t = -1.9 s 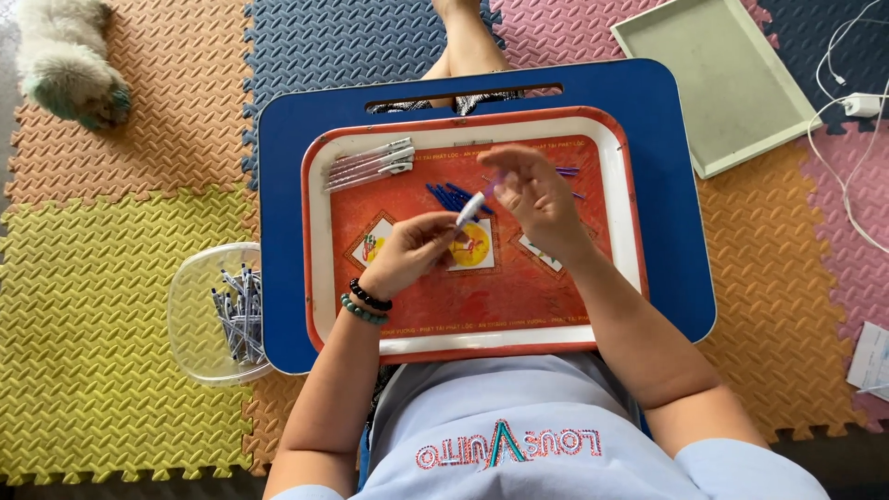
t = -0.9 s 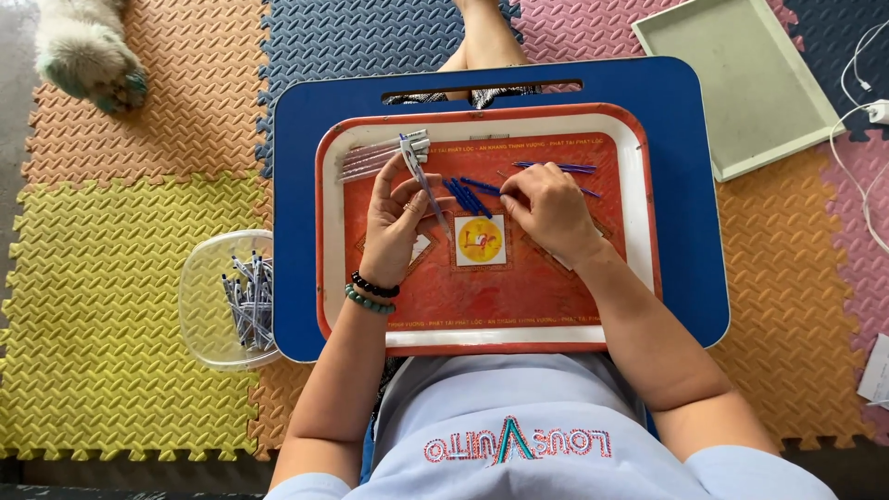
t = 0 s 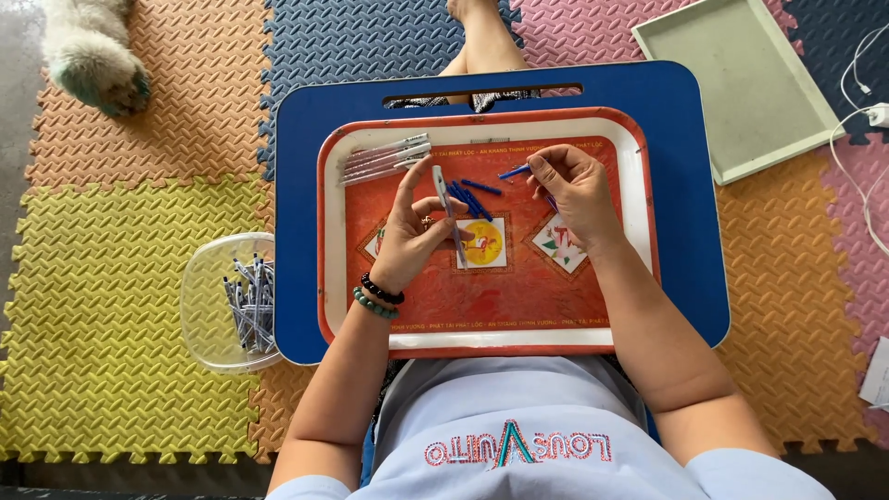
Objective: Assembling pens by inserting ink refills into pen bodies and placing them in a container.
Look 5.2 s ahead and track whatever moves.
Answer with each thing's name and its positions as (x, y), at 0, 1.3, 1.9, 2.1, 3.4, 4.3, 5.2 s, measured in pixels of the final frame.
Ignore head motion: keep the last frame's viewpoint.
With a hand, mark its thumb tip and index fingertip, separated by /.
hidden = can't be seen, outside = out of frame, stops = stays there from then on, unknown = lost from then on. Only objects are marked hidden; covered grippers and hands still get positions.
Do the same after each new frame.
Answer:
clear pen body with white grip: (449, 212) (476, 217) (474, 212) (473, 211) (473, 212) (466, 206) hidden
short blue pen plunger: (515, 172) (510, 184) (503, 191) hidden hidden hidden hidden
left hand: (450, 218)/(422, 159) (462, 232)/(470, 214) (457, 228)/(464, 213) (457, 224)/(464, 212) (460, 228)/(469, 214) (453, 220)/(461, 206) (317, 175)/(320, 159)
right hand: (534, 158)/(533, 161) (519, 171)/(518, 164) (498, 191)/(495, 187) (498, 189)/(496, 193) (494, 185)/(504, 205) (520, 157)/(512, 133) (505, 204)/(509, 194)

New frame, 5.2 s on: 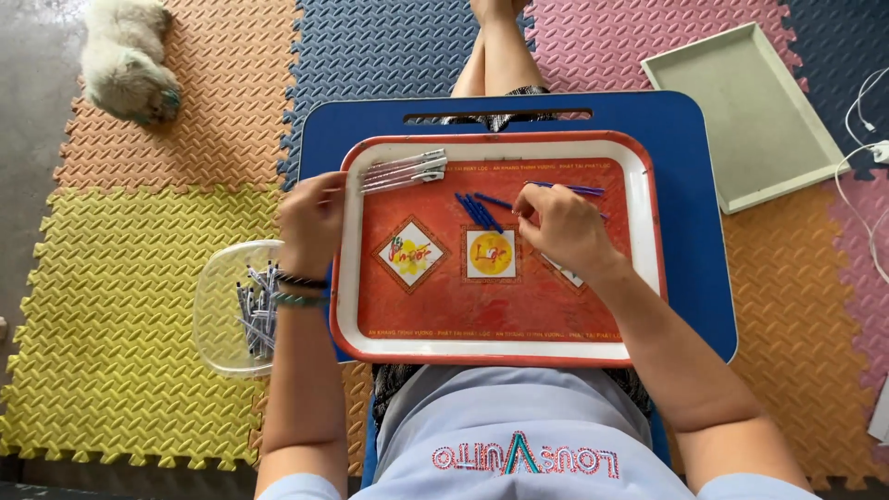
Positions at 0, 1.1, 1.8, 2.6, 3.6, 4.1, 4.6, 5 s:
clear pen body with white grip: hidden (485, 231) (497, 231) (493, 229) (497, 233) (496, 233) (492, 232) (459, 210)
left hand: (342, 189)/(346, 174) (486, 244)/(487, 218) (492, 249)/(493, 228) (490, 248)/(491, 231) (491, 253)/(492, 235) (492, 253)/(494, 235) (488, 249)/(490, 232) (459, 214)/(455, 199)
right hand: (519, 223)/(523, 214) (634, 142)/(638, 142) (524, 197)/(530, 193) (584, 174)/(587, 171) (525, 206)/(531, 202) (519, 205)/(522, 203) (517, 213)/(513, 198) (581, 175)/(580, 167)

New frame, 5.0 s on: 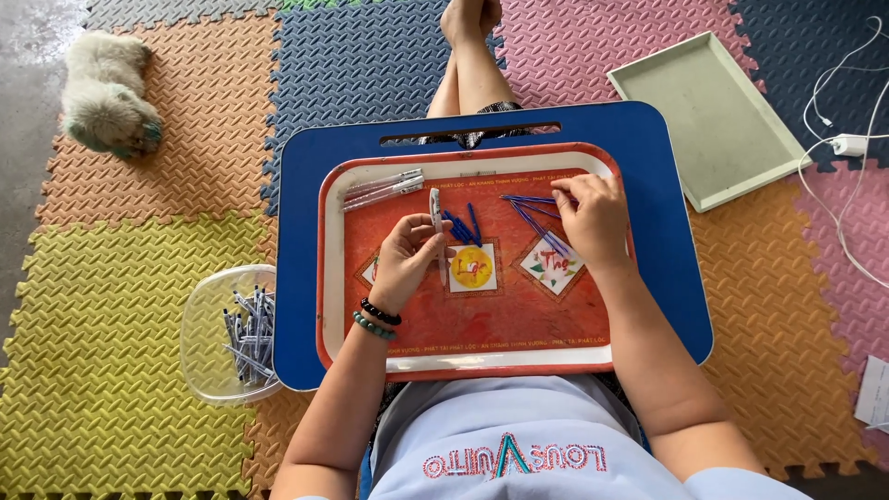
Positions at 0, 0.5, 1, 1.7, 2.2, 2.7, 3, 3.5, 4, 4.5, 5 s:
clear pen body with white grip: (438, 229) (444, 234) (450, 233) (456, 242) (449, 237) (449, 242) (448, 243) (446, 244) (460, 265) (471, 282) (470, 281)
thin purple ink refill: hidden hidden (525, 198) (517, 207) (523, 216) (541, 216) (564, 216) (663, 243) (523, 218) (500, 221) (503, 211)
left hand: (438, 233)/(433, 219) (443, 237)/(438, 223) (450, 241)/(445, 225) (459, 250)/(453, 222) (451, 241)/(446, 215) (452, 246)/(446, 222) (451, 247)/(445, 222) (450, 243)/(444, 221) (461, 265)/(456, 221) (472, 286)/(476, 232) (472, 284)/(475, 232)
right hand: (552, 191)/(551, 184) (549, 204)/(555, 198) (527, 200)/(530, 199) (546, 183)/(544, 178) (529, 193)/(536, 183) (552, 182)/(552, 176) (575, 174)/(571, 167) (664, 203)/(649, 187) (534, 174)/(528, 170) (521, 183)/(515, 178) (535, 177)/(528, 172)

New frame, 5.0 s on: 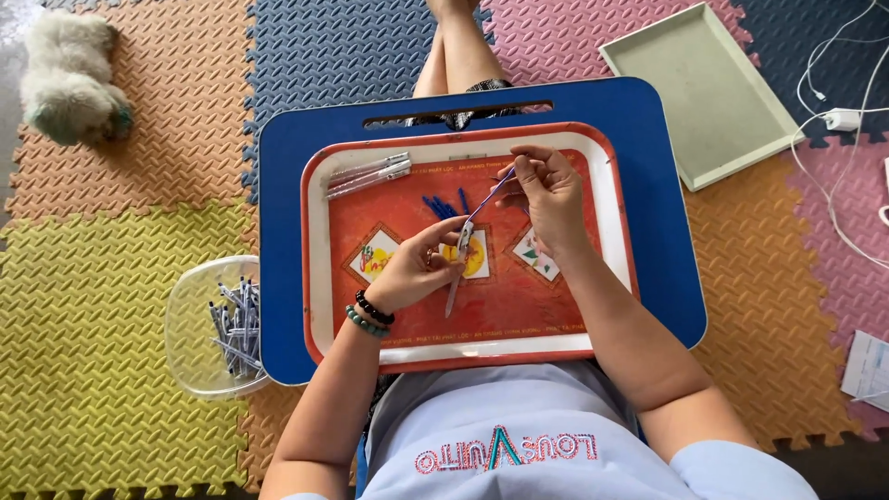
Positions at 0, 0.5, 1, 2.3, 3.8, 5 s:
clear pen body with white grip: (458, 265) (458, 267) (455, 263) (437, 224) (448, 222) (450, 226)
thin purple ink refill: (492, 193) (486, 203) (471, 208) hidden hidden hidden
short blue pen plunger: hidden hidden hidden (493, 184) (476, 208) hidden
left hand: (461, 269)/(462, 215) (462, 270)/(465, 218) (457, 268)/(462, 217) (439, 230)/(437, 204) (437, 230)/(442, 222) (438, 232)/(442, 223)
right hand: (524, 157)/(517, 151) (508, 167)/(501, 160) (481, 186)/(476, 187) (489, 185)/(498, 179) (479, 202)/(476, 207) (476, 218)/(478, 213)

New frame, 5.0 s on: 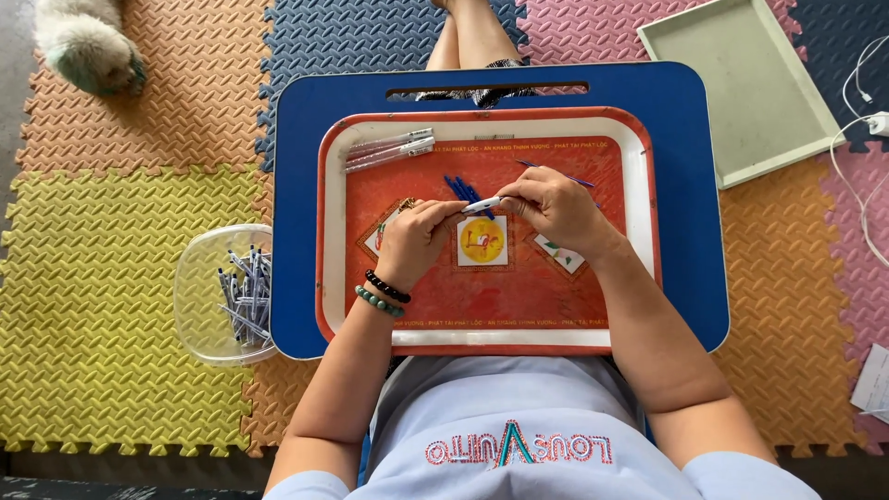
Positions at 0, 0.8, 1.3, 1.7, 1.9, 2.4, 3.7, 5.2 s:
clear pen body with white grip: (472, 208) (307, 185) hidden hidden hidden hidden hidden hidden
clear pen body with white grip: hidden hidden hidden hidden (397, 137) (390, 137) (479, 202) (465, 196)
left hand: (460, 214)/(464, 205) (305, 196)/(306, 181) (273, 221)/(250, 194) (406, 164)/(409, 134) (407, 170)/(401, 148) (400, 170)/(396, 146) (475, 211)/(476, 194) (469, 204)/(469, 188)
right hand: (500, 201)/(502, 196) (530, 162)/(529, 156) (522, 158)/(519, 140) (503, 153)/(509, 143) (502, 157)/(510, 155) (522, 160)/(525, 152) (505, 181)/(506, 175) (529, 166)/(533, 166)

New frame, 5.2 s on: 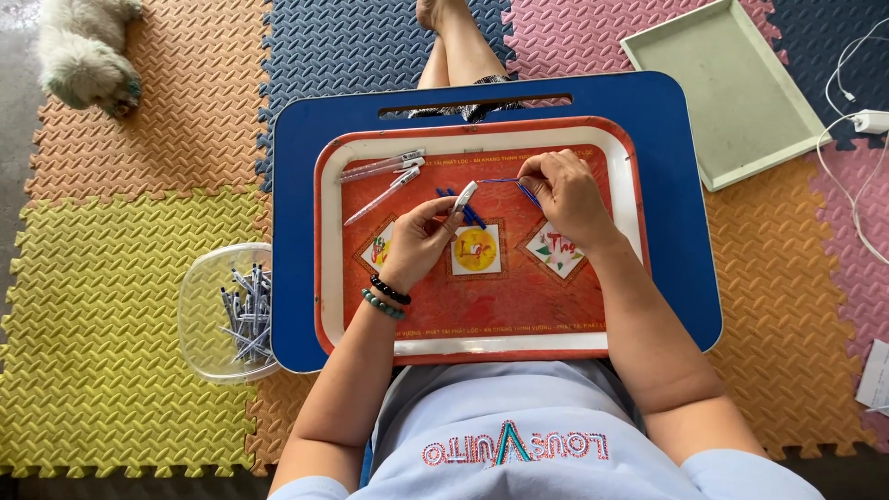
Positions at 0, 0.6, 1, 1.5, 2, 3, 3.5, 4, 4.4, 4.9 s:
clear pen body with white grip: (457, 207) (463, 213) (465, 211) (466, 212) (468, 217) (431, 205) (457, 227) (463, 233) stops
thin purple ink refill: (506, 181) (535, 171) (530, 167) (523, 171) (500, 187) hidden hidden hidden hidden hidden
left hand: (461, 214)/(461, 199) (466, 219)/(467, 205) (466, 219)/(468, 205) (466, 221)/(468, 207) (471, 223)/(473, 210) (424, 194)/(414, 168) (461, 220)/(459, 191) (468, 227)/(471, 204) (473, 234)/(477, 212) (471, 231)/(473, 211)
right hand: (518, 176)/(521, 176) (539, 164)/(553, 150) (548, 152)/(556, 136) (543, 153)/(549, 136) (508, 172)/(519, 159) (503, 195)/(503, 188) (513, 172)/(513, 171) (513, 172)/(518, 158) (512, 173)/(515, 168) (513, 175)/(511, 170)

